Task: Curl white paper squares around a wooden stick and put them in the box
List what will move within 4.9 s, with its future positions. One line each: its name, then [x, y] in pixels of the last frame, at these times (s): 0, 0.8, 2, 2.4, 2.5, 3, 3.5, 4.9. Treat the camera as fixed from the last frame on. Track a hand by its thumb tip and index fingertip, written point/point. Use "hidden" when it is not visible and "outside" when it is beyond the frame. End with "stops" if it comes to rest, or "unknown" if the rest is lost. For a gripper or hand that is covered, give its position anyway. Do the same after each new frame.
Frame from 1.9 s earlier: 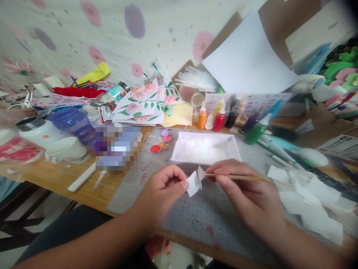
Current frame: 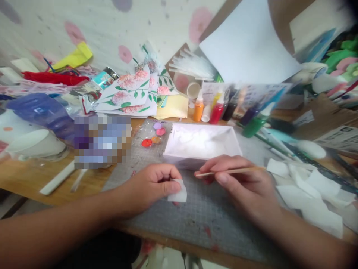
thin wooden stick: [230, 172] [229, 192] [227, 185] [225, 185] [225, 185] [230, 186] [249, 185] [261, 181]
white paper square: [178, 191] [183, 188] [185, 185] [184, 185] [185, 186] [188, 187] [198, 181] [194, 177]
left hand: [184, 185]/[181, 192] [188, 184]/[185, 186] [189, 182]/[186, 183] [190, 182]/[186, 184] [190, 182]/[186, 183] [196, 181]/[189, 177] [194, 174]/[182, 183] [198, 175]/[196, 170]
right hand: [214, 175]/[209, 176] [211, 192]/[205, 196] [208, 188]/[202, 190] [206, 187]/[200, 190] [205, 186]/[200, 191] [209, 189]/[206, 201] [221, 186]/[217, 199] [231, 180]/[230, 186]

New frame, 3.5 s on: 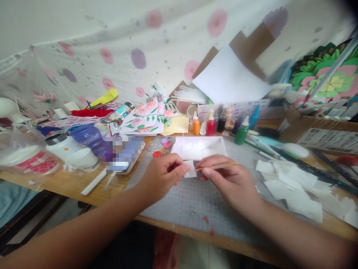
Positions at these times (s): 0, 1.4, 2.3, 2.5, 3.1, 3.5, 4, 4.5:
thin wooden stick: [218, 167] [220, 161] [222, 161] [223, 162] [224, 164] [222, 166] stops
white paper square: [190, 169] [188, 167] [190, 164] [191, 169] [191, 176] [190, 177] stops
left hand: [188, 166]/[181, 174] [192, 167]/[190, 165] [199, 172]/[195, 168] [195, 165]/[193, 167] [196, 172]/[194, 175] [195, 173]/[193, 176] stops
right hand: [203, 169]/[200, 177] [207, 165]/[204, 165] [207, 163]/[203, 166] [209, 165]/[204, 167] [212, 167]/[208, 168] [210, 169]/[205, 170] [208, 169]/[203, 172] [207, 170]/[202, 172]

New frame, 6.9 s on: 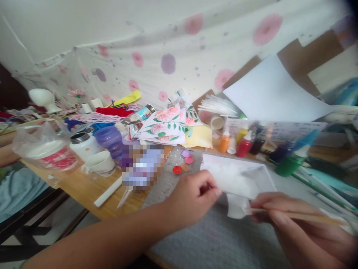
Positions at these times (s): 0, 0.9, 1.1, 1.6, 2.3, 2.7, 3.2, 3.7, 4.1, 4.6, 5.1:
thin wooden stick: [296, 216] [296, 215] [297, 211] [296, 201] [279, 192] [279, 191] [297, 191] [306, 179] [304, 181] [302, 185] [317, 180]
white paper square: [238, 205] [246, 199] [249, 197] [240, 184] [243, 185] [241, 185] [247, 183] [263, 175] [262, 179] [256, 180] [262, 176]
left hand: [219, 192]/[214, 196] [229, 196]/[234, 203] [237, 192]/[236, 198] [219, 177]/[220, 182] [146, 152]/[153, 149] [154, 152]/[160, 149] [149, 149]/[155, 147] [165, 167]/[170, 164] [163, 169]/[168, 167] [128, 183]/[139, 176] [219, 256]/[218, 250]
right hand: [268, 214]/[260, 216] [269, 208]/[262, 212] [271, 204]/[264, 208] [276, 194]/[264, 196] [263, 189]/[259, 191] [264, 188]/[259, 189] [275, 186]/[269, 186] [286, 176]/[280, 180] [287, 177]/[280, 181] [284, 183]/[276, 184] [291, 175]/[285, 179]

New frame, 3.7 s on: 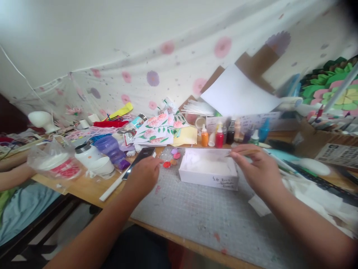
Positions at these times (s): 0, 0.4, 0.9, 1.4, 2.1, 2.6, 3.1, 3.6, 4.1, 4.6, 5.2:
thin wooden stick: [244, 152] [243, 154] [241, 157] [249, 152] [254, 149] [252, 151] [226, 181] [227, 175] [228, 179] [232, 177] [225, 180]
white paper square: [260, 205] [260, 205] [260, 205] [260, 205] [241, 201] [226, 198] [200, 184] [206, 189] [204, 191] [202, 190] [200, 188]
white paper square: hidden hidden hidden hidden hidden hidden [198, 189] [200, 203] [199, 208] stops
left hand: [154, 162]/[159, 160] [152, 163]/[157, 162] [126, 178]/[136, 173] [190, 213]/[192, 212] [258, 208]/[260, 201] [218, 194]/[218, 200] [195, 184]/[193, 188] [196, 205]/[195, 203] [203, 188]/[198, 191] [201, 188]/[203, 192] [203, 188]/[201, 191]
right hand: [232, 153]/[231, 157] [232, 154]/[232, 158] [229, 157]/[229, 160] [235, 152]/[235, 156] [243, 144]/[242, 146] [237, 151]/[237, 156] [213, 187]/[213, 196] [217, 180]/[218, 186] [217, 184]/[216, 189] [220, 178]/[215, 182] [215, 182]/[211, 187]

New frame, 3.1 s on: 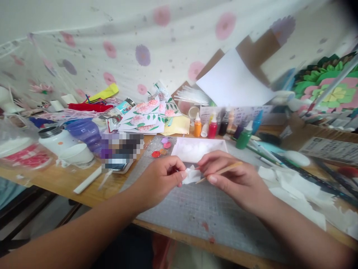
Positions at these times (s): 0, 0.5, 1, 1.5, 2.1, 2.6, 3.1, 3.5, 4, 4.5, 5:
thin wooden stick: [222, 171] [223, 165] [225, 169] [230, 166] [221, 170] [220, 170] [223, 168] [225, 165] stops
white paper square: [192, 175] [199, 180] [196, 183] [194, 181] [192, 179] [191, 179] [191, 175] [192, 172] stops
white paper square: [189, 179] [190, 194] [189, 199] stops
left hand: [186, 174]/[184, 179] [185, 196]/[184, 194] [195, 179]/[189, 182] [192, 179]/[194, 182] [194, 178]/[192, 182] [195, 179]/[191, 180] [196, 178]/[192, 173] [143, 135]/[133, 128] [142, 142]/[137, 140] [142, 142]/[137, 140] [149, 134]/[141, 126]
right hand: [207, 178]/[207, 187] [211, 170]/[213, 177] [211, 175]/[211, 180] [216, 168]/[211, 173] [209, 172]/[206, 178] [209, 173]/[205, 179] [211, 169]/[206, 177] stops

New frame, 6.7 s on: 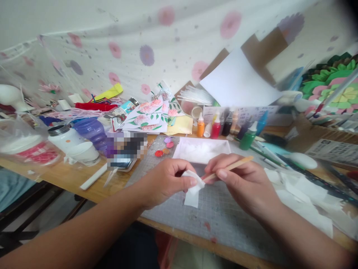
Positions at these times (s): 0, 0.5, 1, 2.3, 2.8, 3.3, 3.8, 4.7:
thin wooden stick: [227, 168] [226, 168] [228, 167] [228, 167] [226, 169] [226, 169] [232, 156] [233, 155]
white paper square: [195, 182] [195, 179] [198, 179] [200, 181] [200, 181] [200, 180] [197, 158] [201, 159]
left hand: [199, 183]/[195, 185] [200, 181]/[195, 180] [200, 178]/[193, 184] [202, 176]/[198, 183] [200, 175]/[197, 182] [199, 180]/[197, 182] [181, 155]/[179, 159] [191, 159]/[188, 165]
right hand: [218, 171]/[212, 177] [217, 172]/[213, 179] [216, 170]/[212, 177] [217, 171]/[214, 176] [214, 171]/[209, 176] [213, 169]/[209, 177] [220, 156]/[219, 160] [221, 154]/[220, 158]

